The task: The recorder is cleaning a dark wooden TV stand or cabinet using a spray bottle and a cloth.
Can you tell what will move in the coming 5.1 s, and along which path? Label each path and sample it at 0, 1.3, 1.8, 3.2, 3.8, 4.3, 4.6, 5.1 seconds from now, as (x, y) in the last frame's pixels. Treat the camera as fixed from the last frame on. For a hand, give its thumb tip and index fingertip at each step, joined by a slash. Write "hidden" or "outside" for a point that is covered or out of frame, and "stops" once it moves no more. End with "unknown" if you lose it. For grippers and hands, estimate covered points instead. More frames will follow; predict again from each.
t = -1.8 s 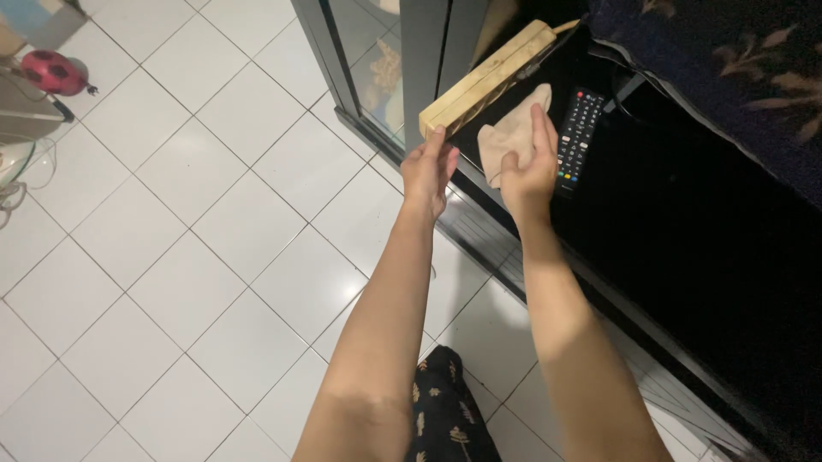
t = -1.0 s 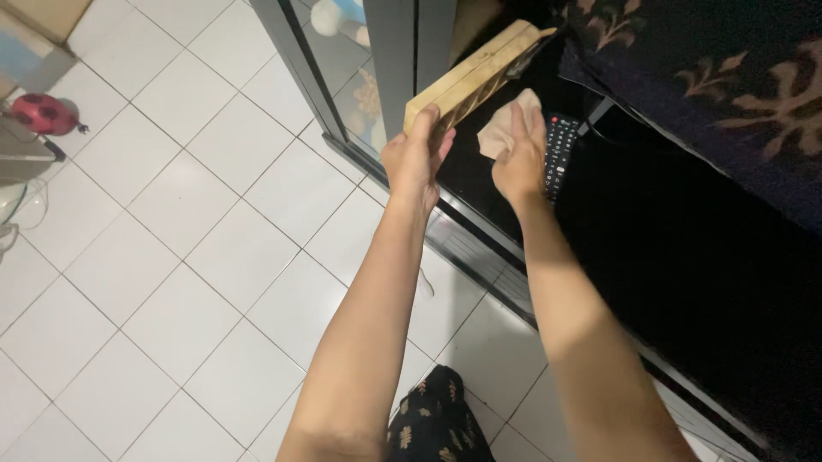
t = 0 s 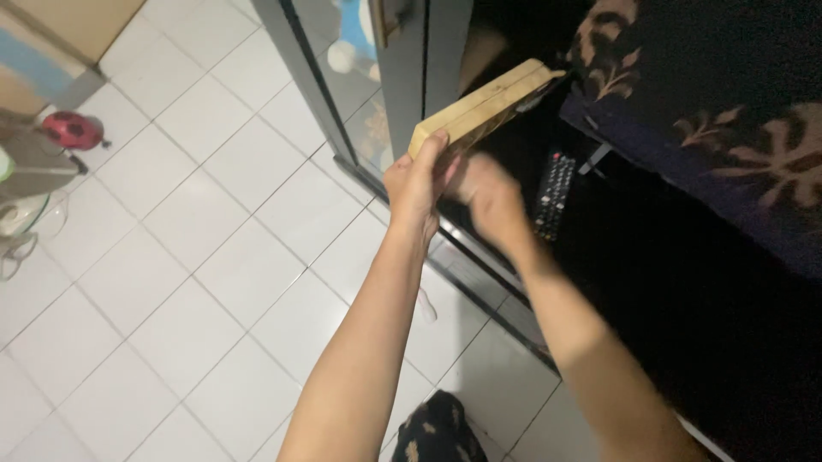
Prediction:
yellowed power strip: (482, 109) (485, 120) (471, 150) (478, 154) stops
beige cleaning cloth: (462, 177) (496, 157) (473, 240) (577, 203) (546, 241) (674, 275) (491, 226) (526, 174)
black remote control: (554, 195) (554, 195) (554, 195) (554, 195) (554, 195) (554, 195) (554, 195) (502, 179)
left hand: (439, 132)/(443, 137) (437, 141)/(444, 148) (418, 173)/(422, 182) (412, 210)/(418, 208) (427, 253)/(435, 250) (478, 271)/(486, 271) (470, 250)/(480, 245) (473, 249)/(479, 243)
right hand: (481, 184)/(461, 163) (489, 173)/(481, 141) (508, 252)/(486, 235) (593, 225)/(592, 195) (567, 270)/(566, 250) (661, 284)/(649, 262) (493, 264)/(487, 230) (528, 208)/(525, 171)

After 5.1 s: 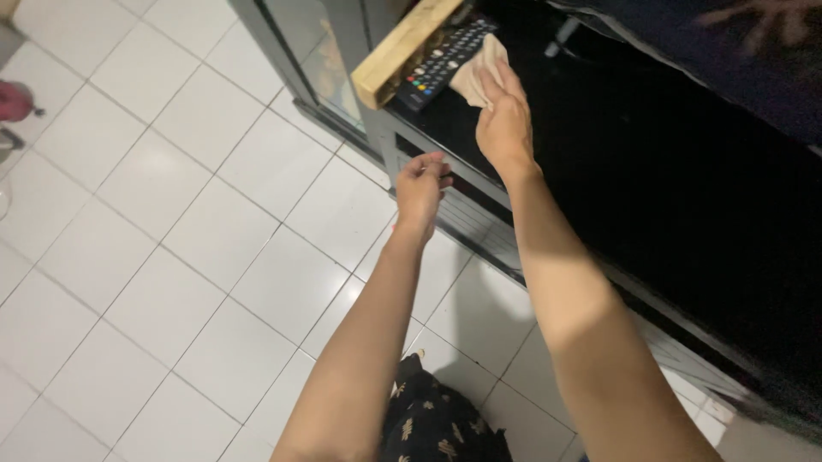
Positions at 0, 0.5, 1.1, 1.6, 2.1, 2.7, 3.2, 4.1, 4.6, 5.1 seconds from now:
beige cleaning cloth: (480, 72) (514, 152) (611, 150) (759, 186) (495, 108) (578, 176) (696, 245) outside (772, 302) outside
black remote control: (446, 63) (475, 58) stops
left hand: (437, 162)/(443, 156) (482, 187)/(488, 188) (523, 219)/(530, 218) (502, 188)/(513, 189) (481, 189)/(488, 189) (520, 231)/(522, 226) (592, 278)/(600, 275) (763, 302)/(770, 301) (715, 303)/(722, 304) (712, 330)/(718, 329)
right hand: (487, 110)/(480, 69) (526, 191)/(522, 162) (607, 188)/(620, 140) (731, 191)/(758, 172) (506, 143)/(494, 114) (577, 212)/(569, 185) (686, 288)/(686, 257) outside (799, 341)/(802, 307) outside/(821, 332)

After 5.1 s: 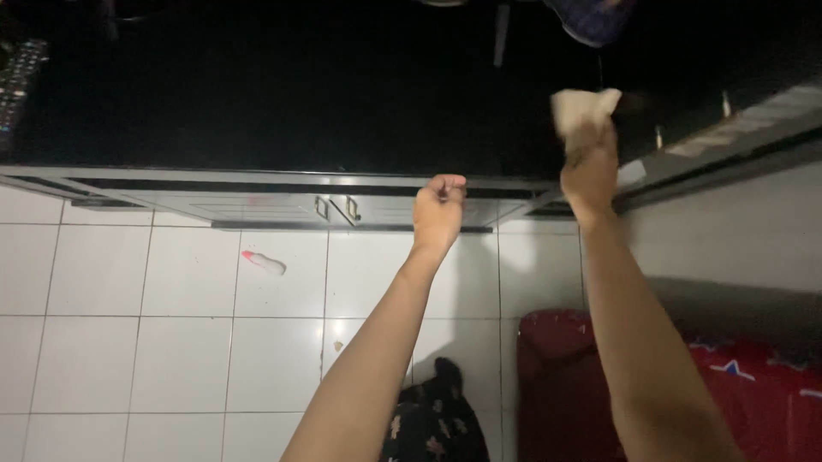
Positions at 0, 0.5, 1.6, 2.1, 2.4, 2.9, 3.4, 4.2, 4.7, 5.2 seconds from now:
beige cleaning cloth: (583, 115) (517, 117) (467, 127) (447, 52) (349, 162) (359, 65) (388, 49) (225, 79) (203, 157) (436, 167)
left hand: (455, 187)/(463, 183) (466, 200)/(457, 157) (455, 184)/(442, 154) (397, 195)/(381, 167) (350, 199)/(327, 177) (310, 212)/(288, 188) (274, 225)/(247, 196) (224, 245)/(194, 218) (257, 257)/(229, 233) (349, 250)/(330, 220)
right hand: (563, 152)/(552, 138) (525, 155)/(519, 136) (483, 162)/(462, 134) (452, 67)/(436, 44) (374, 175)/(347, 160) (382, 87)/(368, 61) (392, 70)/(387, 38) (252, 99)/(236, 75) (246, 172)/(211, 162) (446, 182)/(442, 166)

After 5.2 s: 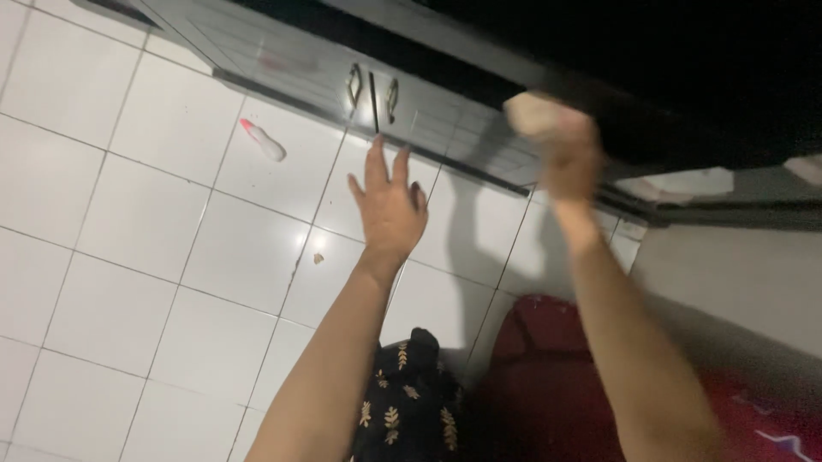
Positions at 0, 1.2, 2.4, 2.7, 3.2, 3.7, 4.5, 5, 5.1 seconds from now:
beige cleaning cloth: (539, 118) (432, 50) (300, 3) outside hidden hidden (318, 179) (315, 206) (314, 220)
small white spray bottle with pink top: (263, 140) (263, 140) (263, 140) (263, 140) (263, 140) (263, 140) (263, 140) (269, 148) (264, 160)
left hand: (416, 190)/(403, 147) (329, 150)/(306, 92) (253, 129)/(225, 66) (233, 123)/(195, 59) (220, 123)/(185, 67) (217, 134)/(181, 81) (273, 195)/(239, 151) (262, 209)/(232, 172) (266, 202)/(233, 172)
right hand: (544, 140)/(547, 119) (425, 65)/(417, 37) (313, 24)/(305, 10) outside/(360, 28) outside (217, 0)/outside (292, 139)/(313, 126) (286, 186)/(300, 170) (282, 199)/(293, 184)

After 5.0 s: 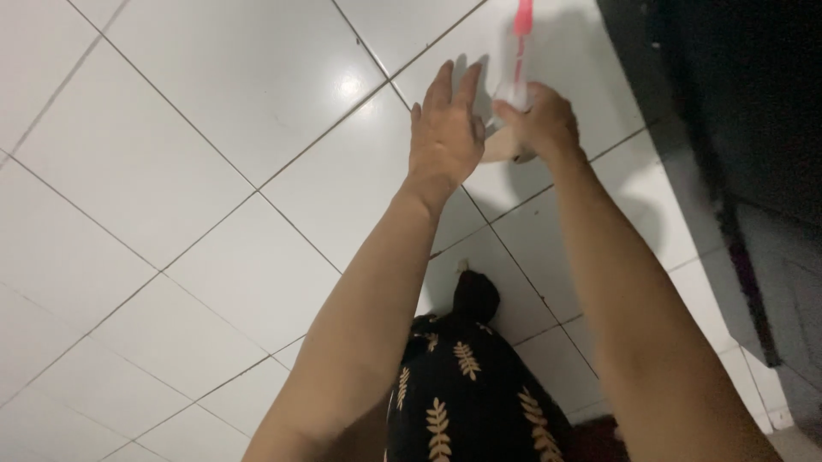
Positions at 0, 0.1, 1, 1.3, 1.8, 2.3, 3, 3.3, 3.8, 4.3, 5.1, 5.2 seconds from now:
beige cleaning cloth: (503, 146) (498, 163) (614, 314) outside outside outside (747, 444) (695, 253) (676, 187) (692, 207) (708, 243) (702, 253)
small white spray bottle with pink top: (518, 58) (510, 69) outside hidden outside outside outside outside (736, 224) (745, 124) outside outside
left hand: (471, 123)/(474, 62) (482, 120)/(477, 65) (703, 269)/(686, 195) outside outside outside (689, 343)/(794, 322) (633, 227)/(696, 155) (606, 117)/outside (624, 63)/outside (656, 154)/(717, 62) (671, 169)/(734, 76)
right hand: (496, 108)/(514, 97) (489, 122)/(500, 109) (647, 277)/(612, 261) outside outside outside outside/(764, 401) (724, 272)/(722, 213) (704, 205)/(685, 152) (716, 231)/(711, 167) (728, 262)/(726, 209) (720, 274)/(720, 223)

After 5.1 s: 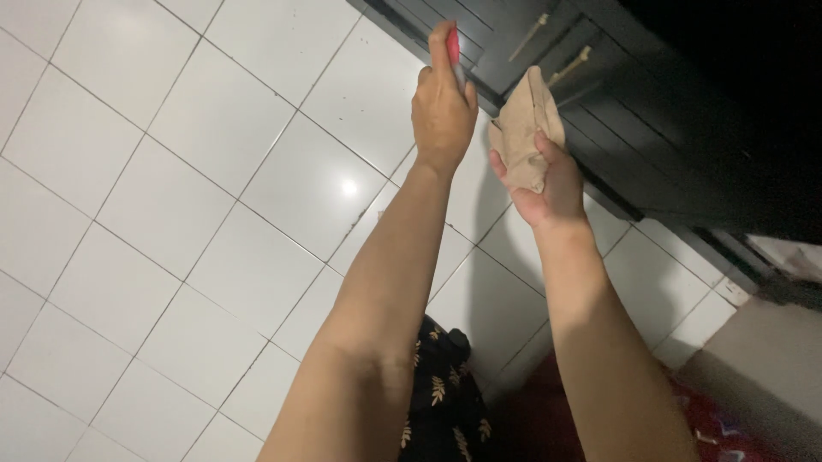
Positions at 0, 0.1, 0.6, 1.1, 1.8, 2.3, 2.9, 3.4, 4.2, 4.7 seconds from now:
beige cleaning cloth: (528, 130) (532, 139) (572, 175) (593, 195) (591, 200) (575, 198) (565, 177) (545, 177) (528, 179) (521, 174)
small white spray bottle with pink top: (456, 62) (467, 67) (541, 89) (595, 118) (537, 122) (501, 97) (488, 105) (435, 102) (399, 88) (390, 87)
left hand: (466, 87)/(447, 23) (478, 92)/(457, 26) (545, 117)/(544, 48) (589, 142)/(611, 83) (535, 140)/(539, 89) (503, 114)/(485, 63) (493, 124)/(477, 73) (444, 120)/(417, 69) (413, 109)/(374, 57) (402, 107)/(363, 57)
right hand: (538, 134)/(532, 106) (542, 145)/(539, 119) (584, 180)/(573, 161) (603, 202)/(596, 178) (604, 206)/(595, 186) (590, 204)/(580, 186) (580, 183)/(570, 161) (562, 183)/(550, 163) (540, 185)/(533, 161) (534, 177)/(523, 154)

